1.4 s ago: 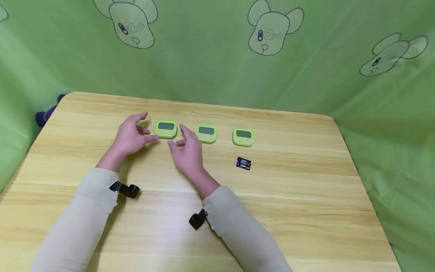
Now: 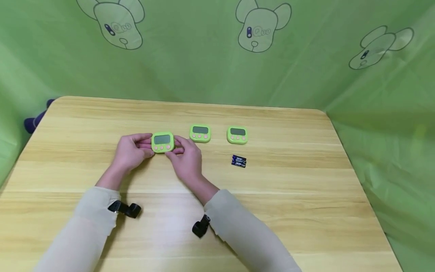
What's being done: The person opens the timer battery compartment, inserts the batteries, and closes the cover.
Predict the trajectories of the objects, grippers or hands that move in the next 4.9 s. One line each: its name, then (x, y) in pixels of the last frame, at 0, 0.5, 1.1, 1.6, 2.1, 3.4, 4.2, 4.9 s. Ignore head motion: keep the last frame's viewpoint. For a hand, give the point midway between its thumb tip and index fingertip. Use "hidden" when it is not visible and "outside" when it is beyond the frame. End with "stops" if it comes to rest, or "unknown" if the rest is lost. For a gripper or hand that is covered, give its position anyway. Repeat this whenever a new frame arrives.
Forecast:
green digital timer: (162, 142) (179, 149) (193, 151) (192, 154) stops
green battery cover: hidden hidden hidden (199, 153) (200, 155) (205, 155) (239, 161) (253, 162)
left hand: (165, 144) (182, 150) (195, 153) stops
right hand: (181, 144) (198, 152) (210, 158) (211, 158) (210, 152) (213, 153) (249, 160) (264, 161)

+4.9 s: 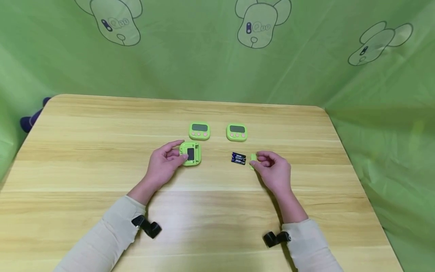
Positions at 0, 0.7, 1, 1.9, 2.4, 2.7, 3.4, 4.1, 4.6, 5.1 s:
dark blue AAA battery: (238, 162) (238, 162) (236, 163) (234, 166) (221, 164) (209, 162) (198, 158) stops
right hand: (264, 158) (249, 164) (247, 166) (244, 168) (230, 167) (219, 165) (207, 160) (208, 157) stops

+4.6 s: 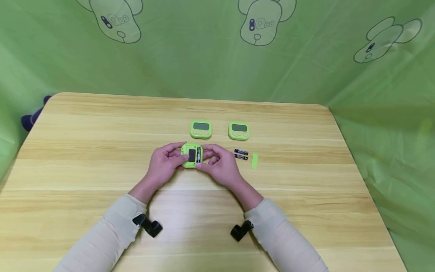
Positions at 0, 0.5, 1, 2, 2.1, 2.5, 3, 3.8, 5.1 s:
green battery cover: (255, 160) (255, 160) (255, 160) (253, 159) (253, 159) (256, 159) (248, 158) (204, 156) (197, 157)
right hand: (210, 156) (210, 154) (222, 163) (264, 159) (265, 158) (268, 161) (258, 160) (217, 157) (210, 155)

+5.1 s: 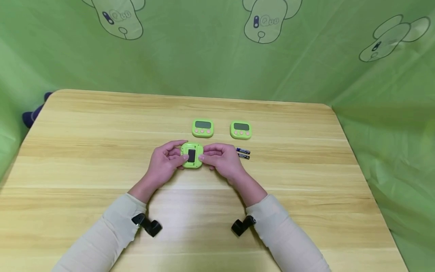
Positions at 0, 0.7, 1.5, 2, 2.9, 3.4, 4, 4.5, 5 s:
green digital timer: (192, 156) (188, 150) (177, 144) (167, 132) (162, 126) stops
left hand: (199, 150) (194, 145) (181, 143) (171, 134) (168, 127) (172, 134) (202, 135) (206, 130) (202, 136)
right hand: (211, 153) (207, 151) (196, 147) (186, 136) (182, 128) (192, 141) (220, 137) (221, 132) (219, 136)

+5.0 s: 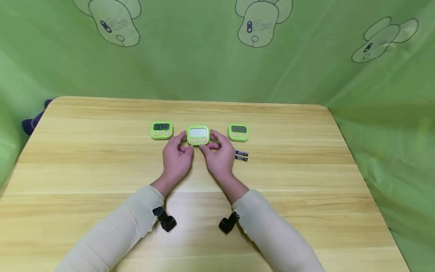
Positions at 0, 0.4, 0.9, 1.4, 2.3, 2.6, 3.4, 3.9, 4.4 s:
green digital timer: (198, 135) (196, 144) (190, 149) stops
green battery cover: hidden hidden (198, 150) (199, 150) (199, 151) (200, 148) (206, 155) stops
left hand: (200, 139) (199, 145) stops
right hand: (216, 138) (213, 148) (212, 153) (210, 148) (210, 147) (211, 145) (218, 153) (219, 154) (228, 163)

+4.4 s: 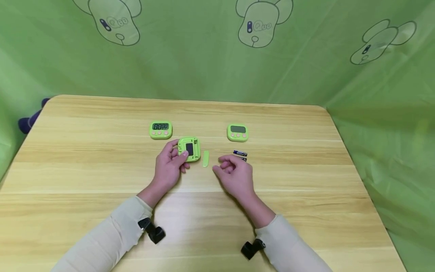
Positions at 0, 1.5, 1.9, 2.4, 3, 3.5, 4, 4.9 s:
dark blue AAA battery: (243, 159) (231, 159) (221, 158) (205, 151) (197, 147) stops
right hand: (227, 164) (241, 161) (231, 155) (216, 150) (207, 149) (210, 151) (208, 149) (217, 154)

